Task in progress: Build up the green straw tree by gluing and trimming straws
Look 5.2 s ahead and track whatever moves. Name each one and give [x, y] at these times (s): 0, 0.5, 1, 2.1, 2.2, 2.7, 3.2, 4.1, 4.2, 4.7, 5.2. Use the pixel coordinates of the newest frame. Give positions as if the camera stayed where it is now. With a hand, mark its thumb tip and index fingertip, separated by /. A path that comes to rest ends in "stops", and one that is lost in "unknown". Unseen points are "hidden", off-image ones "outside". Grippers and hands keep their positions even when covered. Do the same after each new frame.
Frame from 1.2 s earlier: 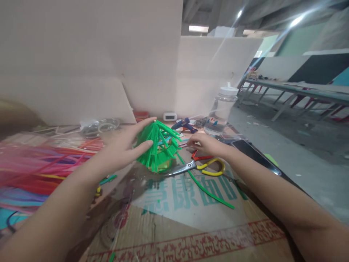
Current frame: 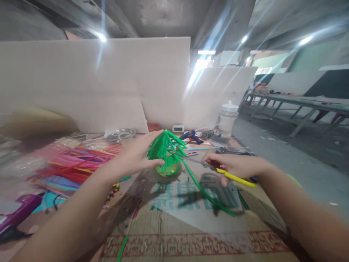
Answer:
red and yellow handled scissors: [219, 170] [211, 165] [206, 167] [205, 168] [205, 168] [204, 167] [204, 167] [210, 161] [210, 160] [207, 163] [207, 161]
left hand: [164, 160]/[166, 132] [159, 161]/[166, 132] [160, 163]/[172, 135] [159, 163]/[171, 135] [159, 163]/[171, 135] [159, 163]/[171, 135] [159, 162]/[170, 135] [161, 159]/[167, 132] [161, 160]/[166, 132] [161, 147]/[161, 132] [171, 135]/[169, 130]
right hand: [216, 182]/[207, 169] [208, 177]/[206, 169] [203, 179]/[203, 172] [202, 179]/[202, 172] [202, 179]/[203, 173] [203, 178]/[203, 173] [200, 176]/[201, 175] unknown

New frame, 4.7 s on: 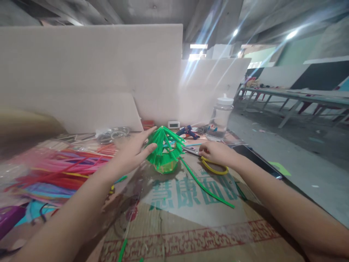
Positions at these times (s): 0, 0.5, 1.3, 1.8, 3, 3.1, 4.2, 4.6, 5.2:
green straw tree: [165, 150] [166, 151] [164, 152] [164, 152] [167, 155] [169, 157] [169, 159] [177, 140] [173, 145]
red and yellow handled scissors: [205, 158] [204, 157] [206, 165] stops
left hand: [157, 144]/[156, 129] [167, 132]/[165, 127] [163, 135]/[164, 130] [164, 136]/[165, 131] [160, 138]/[163, 133] [159, 138]/[162, 132] [158, 147]/[165, 141] unknown
right hand: [200, 153]/[201, 154] [197, 152]/[199, 154] [168, 154]/[170, 155] [172, 154]/[172, 155] [186, 137]/[181, 136] [184, 139]/[182, 138] [185, 145]/[182, 143] [190, 138]/[189, 132] [185, 144]/[185, 139]

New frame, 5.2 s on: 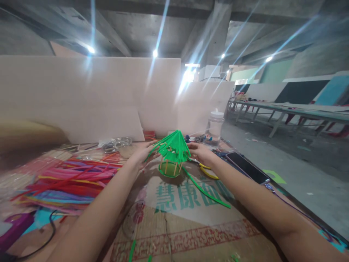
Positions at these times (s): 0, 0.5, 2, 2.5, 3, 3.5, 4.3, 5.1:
green straw tree: [174, 153] [167, 158] [168, 158] [168, 157] [168, 156] [168, 157] [173, 156] [176, 157]
long green straw: [203, 192] [203, 192] [203, 192] [203, 192] [203, 192] [203, 192] [209, 160] [208, 174]
small dark snips: hidden hidden hidden hidden hidden hidden [205, 128] [193, 141]
left hand: [160, 145]/[160, 140] [147, 142]/[145, 143] [168, 149]/[164, 142] [165, 150]/[164, 141] [163, 149]/[163, 142] [161, 149]/[163, 142] [168, 150]/[169, 143] [171, 150]/[172, 144]
right hand: [185, 151]/[184, 147] [181, 157]/[179, 153] [181, 156]/[177, 155] [186, 155]/[184, 156] [190, 155]/[185, 154] [181, 159]/[178, 159] [204, 126]/[200, 127] [198, 148]/[187, 138]

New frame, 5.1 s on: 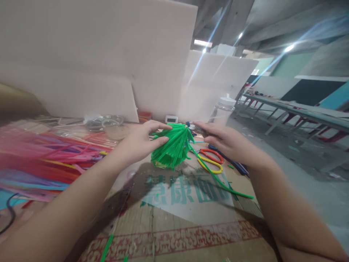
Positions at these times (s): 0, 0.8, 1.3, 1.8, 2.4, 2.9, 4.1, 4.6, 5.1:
left hand: [168, 138]/[171, 129] [171, 140]/[175, 132] stops
right hand: [203, 139]/[191, 124] [192, 148]/[186, 145] stops

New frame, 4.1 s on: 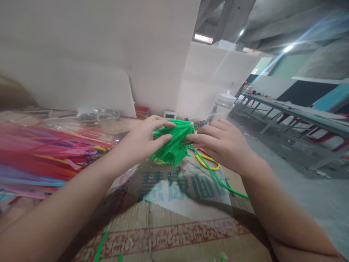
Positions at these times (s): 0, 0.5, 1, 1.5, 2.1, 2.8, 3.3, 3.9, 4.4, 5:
green straw tree: [173, 144] [173, 144] [173, 144] [174, 144] [173, 144] [173, 144] [169, 141] [166, 141] [166, 143] [169, 142]
long green straw: [216, 177] [215, 176] [215, 176] [215, 176] [215, 176] [214, 176] [214, 176] [222, 186] [208, 172] [214, 179]
small dark snips: [200, 124] [200, 124] [201, 124] [201, 125] [201, 124] [201, 125] [194, 131] [188, 146] [201, 135] [216, 130]
left hand: [171, 135]/[175, 127] [172, 136]/[176, 128] [171, 136]/[175, 128] [172, 136]/[175, 128] [172, 135]/[176, 129] [172, 135]/[176, 128] [165, 130]/[167, 122] [178, 138]/[169, 139] [177, 136]/[173, 129] [173, 130]/[170, 140]
right hand: [192, 144]/[189, 140] [192, 143]/[188, 141] [192, 144]/[188, 141] [192, 144]/[187, 141] [191, 145]/[187, 142] [190, 145]/[186, 141] [194, 138]/[189, 131] [183, 149]/[180, 137] [192, 135]/[192, 134] [200, 129]/[199, 134]

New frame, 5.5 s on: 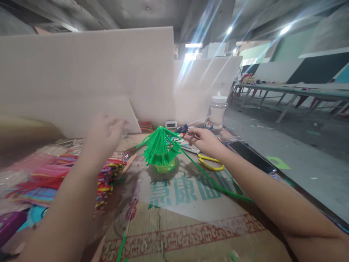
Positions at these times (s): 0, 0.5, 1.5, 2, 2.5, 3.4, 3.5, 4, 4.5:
small dark snips: [192, 136] [180, 137] [183, 135] [183, 136] [181, 136] [183, 139] [184, 139] [209, 115] [189, 133]
left hand: [140, 131]/[143, 123] [162, 139]/[158, 127] [161, 142]/[158, 128] [161, 143]/[159, 128] [162, 143]/[160, 128] [161, 143]/[159, 128] [161, 144]/[159, 128] [156, 143]/[158, 127] [173, 147]/[174, 134]
right hand: [184, 137]/[186, 141] [179, 138]/[166, 134] [172, 137]/[184, 146] [172, 138]/[184, 146] [170, 139]/[176, 144] [182, 142]/[174, 135] [182, 141]/[175, 136] [193, 114]/[191, 123] [172, 135]/[171, 143]

